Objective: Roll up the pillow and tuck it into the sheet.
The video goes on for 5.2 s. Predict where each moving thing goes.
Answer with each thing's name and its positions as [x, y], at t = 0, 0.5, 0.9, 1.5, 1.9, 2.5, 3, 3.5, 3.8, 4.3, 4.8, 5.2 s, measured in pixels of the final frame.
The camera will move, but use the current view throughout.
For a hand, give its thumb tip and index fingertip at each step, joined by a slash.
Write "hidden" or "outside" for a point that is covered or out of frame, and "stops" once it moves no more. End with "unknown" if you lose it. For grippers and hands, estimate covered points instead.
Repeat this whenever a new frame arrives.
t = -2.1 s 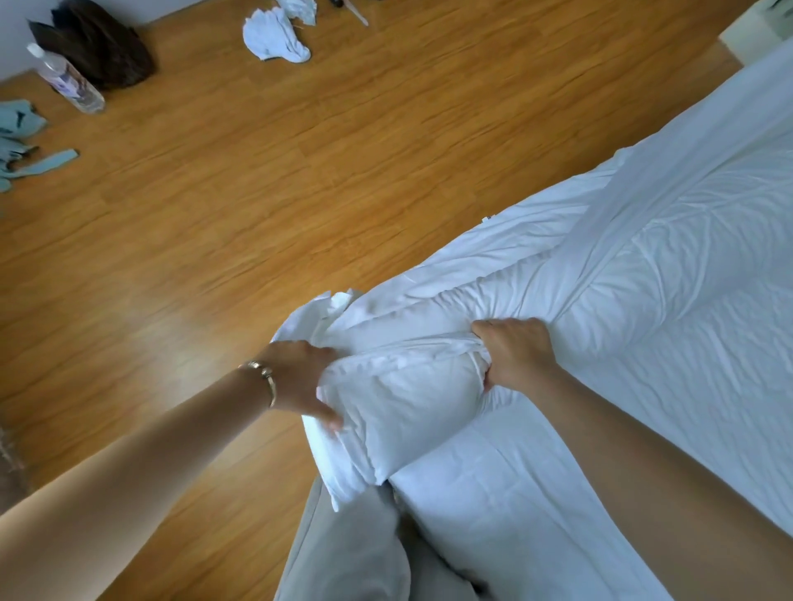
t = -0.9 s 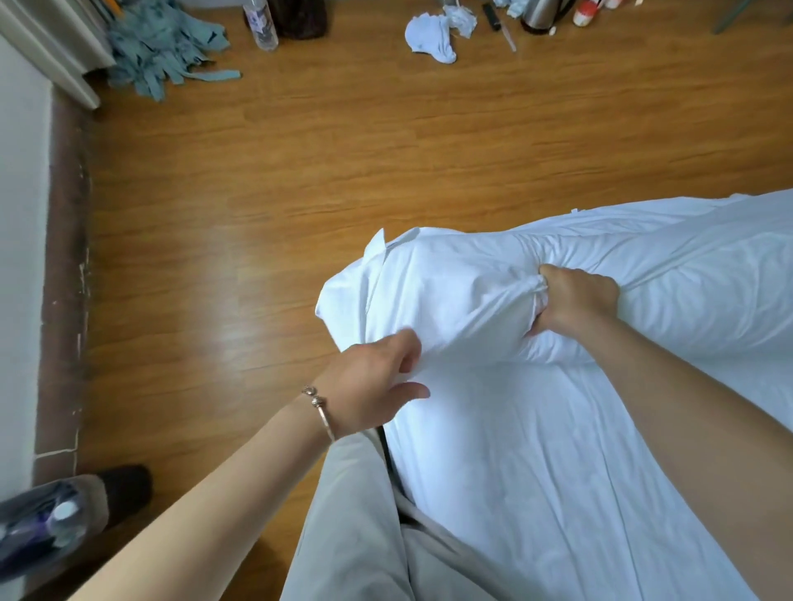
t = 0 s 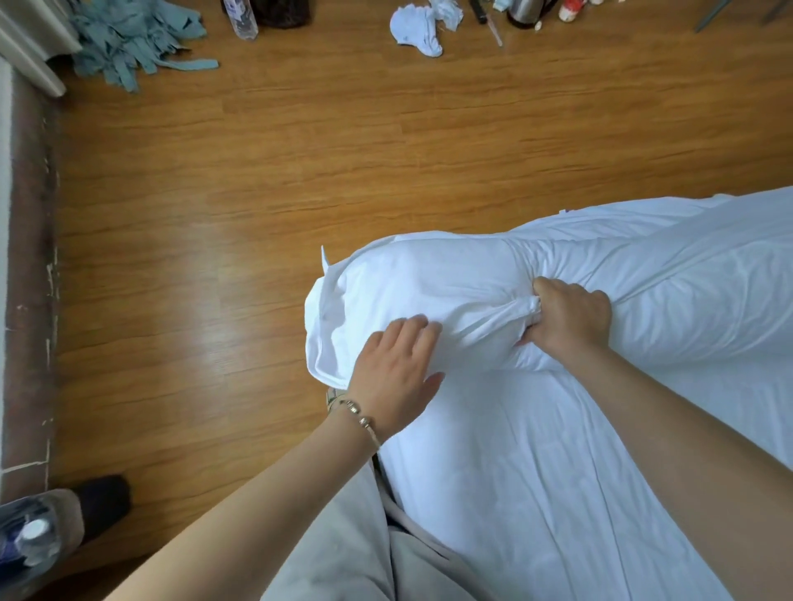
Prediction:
long rolled white pillow: [558, 304] [580, 292] [611, 293] [625, 293] [624, 300] [606, 302] [568, 298] [522, 302] [497, 310] [490, 319] [507, 313] [515, 302]
white bed sheet: [607, 254] [635, 257] [671, 266] [694, 264] [690, 269] [685, 275] [616, 274] [559, 267] [520, 279] [518, 288] [527, 277] [537, 256]
left hand: [435, 379]/[429, 334] [496, 263]/[500, 249] [518, 284]/[507, 250] [518, 281]/[507, 246] [515, 277]/[507, 244] [516, 289]/[506, 250] [452, 296]/[448, 263] [369, 326]/[365, 295] [330, 364]/[333, 346] [346, 399]/[337, 360] [300, 324]/[307, 317] [411, 293]/[390, 266]
right hand: [515, 334]/[541, 303] [522, 334]/[539, 307] [523, 339]/[550, 326] [593, 355]/[572, 351] [545, 377]/[563, 372] [503, 364]/[524, 387] [478, 267]/[485, 253] [437, 282]/[458, 254] [440, 282]/[459, 253] [431, 293]/[440, 260] [434, 290]/[445, 261] [419, 289]/[438, 261]

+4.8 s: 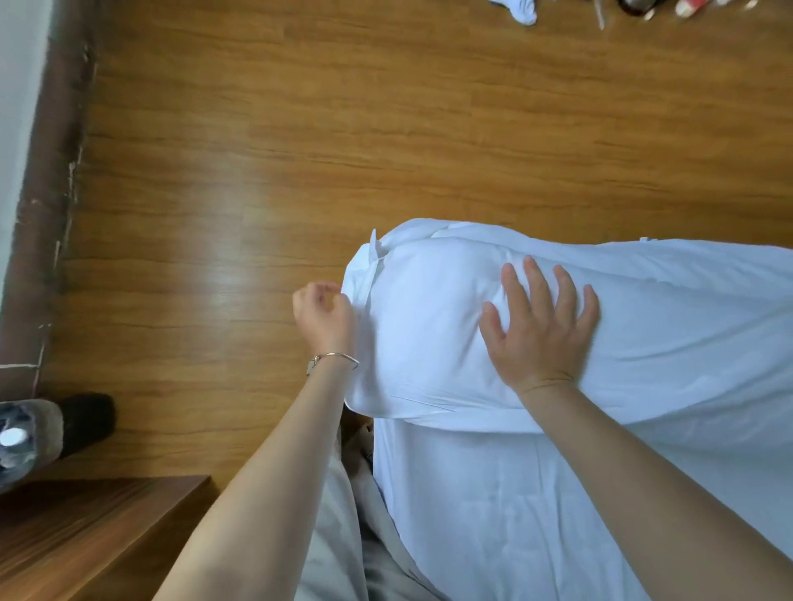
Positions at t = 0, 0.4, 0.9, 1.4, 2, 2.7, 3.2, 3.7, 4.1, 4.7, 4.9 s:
long rolled white pillow: [582, 347] [597, 352] [578, 356] [552, 356] [516, 352] [530, 351] [600, 349] [693, 381] [746, 378] [755, 391] [748, 392]
white bed sheet: [619, 310] [641, 288] [603, 278] [577, 261] [530, 281] [565, 281] [662, 306] outside outside outside outside
left hand: [332, 297]/[342, 291] [469, 294]/[449, 255] [426, 236]/[431, 232] [389, 241]/[390, 252] [390, 276]/[386, 296] [391, 266]/[391, 271] [507, 242]/[498, 264] [628, 356]/[618, 302] [680, 388]/[699, 347] [627, 434]/[700, 358] [602, 424]/[685, 358]
right hand: [500, 297]/[519, 266] [481, 291]/[509, 264] [469, 272]/[497, 251] [471, 272]/[500, 249] [469, 275]/[497, 251] [467, 277]/[495, 253] [535, 289]/[511, 274] [617, 432]/[651, 422] [697, 423]/[732, 436] [588, 478]/[590, 460] [530, 459]/[547, 427]

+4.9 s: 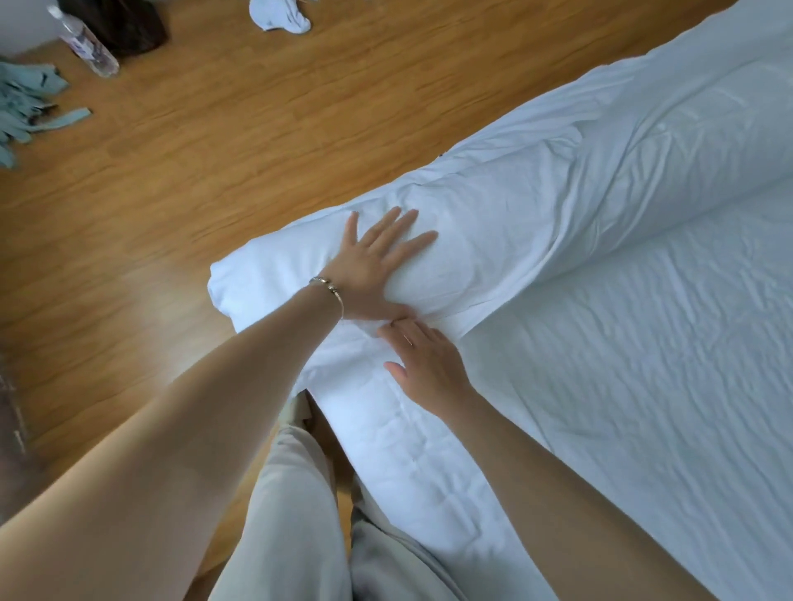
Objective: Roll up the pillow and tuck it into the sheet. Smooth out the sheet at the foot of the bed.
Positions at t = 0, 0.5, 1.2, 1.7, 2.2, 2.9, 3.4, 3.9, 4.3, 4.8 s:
long rolled white pillow: [520, 223] [466, 240] [395, 272] [436, 262] [482, 238] [470, 265] [473, 306] [513, 353] [513, 370] outside
white bed sheet: [582, 180] [504, 203] [421, 241] [445, 234] [502, 181] [498, 201] [483, 239] [511, 277] [521, 278] [590, 326]
left hand: [414, 310]/[431, 229] [318, 368]/[312, 348] [282, 443]/[303, 425] [345, 371]/[293, 291] [329, 322]/[305, 217] [395, 400]/[400, 357] [390, 430]/[406, 412] [368, 417]/[358, 388] [347, 402]/[347, 378] [215, 341]/[223, 356]
right hand: [392, 367]/[387, 336] [336, 404]/[329, 390] [363, 407]/[342, 396] [346, 341]/[347, 246] [381, 312]/[365, 217] [383, 324]/[365, 233] [392, 386]/[389, 295] [394, 442]/[394, 340] [401, 363]/[408, 358] [328, 358]/[342, 362]

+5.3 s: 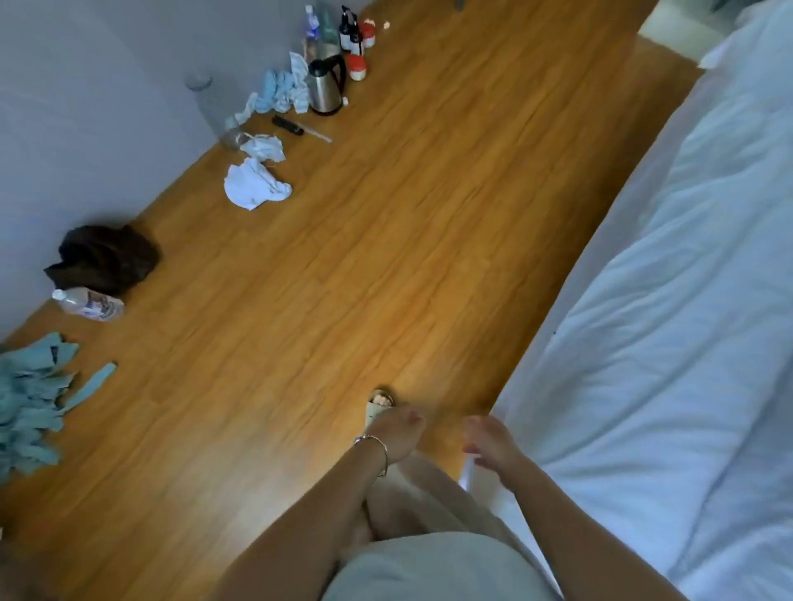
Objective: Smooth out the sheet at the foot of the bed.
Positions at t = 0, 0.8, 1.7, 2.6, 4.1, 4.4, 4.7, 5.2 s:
left hand: [419, 416]/[420, 435] outside outside outside outside outside outside outside
right hand: [465, 422]/[461, 430] outside outside outside outside outside outside outside

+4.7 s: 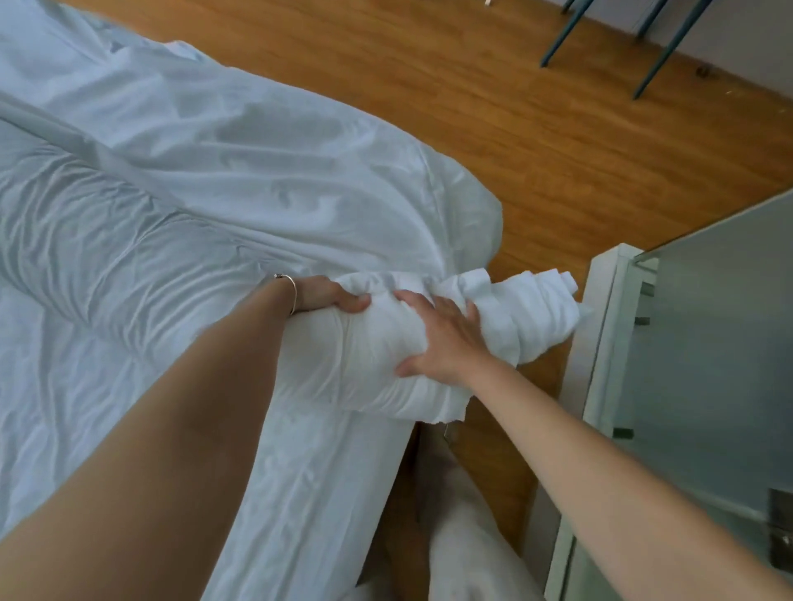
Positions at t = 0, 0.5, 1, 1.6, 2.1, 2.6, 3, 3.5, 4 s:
long rolled white pillow: [260, 304] [227, 308] [247, 301] [208, 305] [208, 302] [235, 276] [219, 248] [249, 232] [246, 235]
white bed sheet: [273, 174] [273, 174] [273, 174] [273, 174] [273, 174] [273, 174] [273, 174] [273, 174] [219, 109]
left hand: [375, 307]/[349, 310] [405, 337]/[351, 288] [404, 301]/[364, 302] [370, 275]/[337, 297] [372, 184]/[355, 205] [373, 162]/[351, 183] [377, 175]/[353, 177] [372, 121]/[358, 150] [367, 120]/[351, 142]
right hand: [391, 370]/[398, 288] [392, 307]/[367, 269] [465, 253]/[521, 303] [354, 226]/[349, 202] [353, 195]/[343, 182] [377, 224]/[373, 165] [383, 199]/[380, 161] [365, 112]/[374, 117] [325, 95]/[338, 140]

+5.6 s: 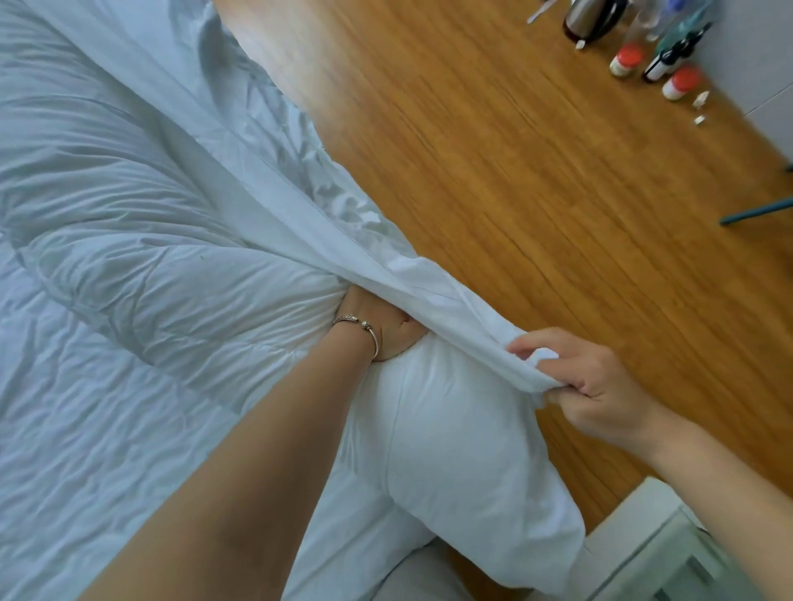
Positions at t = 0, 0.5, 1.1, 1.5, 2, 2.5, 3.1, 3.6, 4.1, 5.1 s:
long rolled white pillow: [260, 322] [242, 325] [219, 329] [237, 328] [219, 329] [202, 331] [198, 365] [184, 414] [265, 449] [290, 457]
white bed sheet: [297, 217] [291, 241] [275, 224] [267, 209] [279, 260] [281, 242] [274, 266] [254, 307] [274, 318] [284, 311]
right hand: [547, 385]/[530, 394] [411, 569]/[462, 489] [456, 452]/[466, 410] [444, 401]/[459, 402] [421, 471]/[437, 499] [411, 459]/[422, 450] [417, 491]/[431, 495] [370, 508]/[422, 467] [440, 516]/[469, 472] [523, 414]/[519, 412]

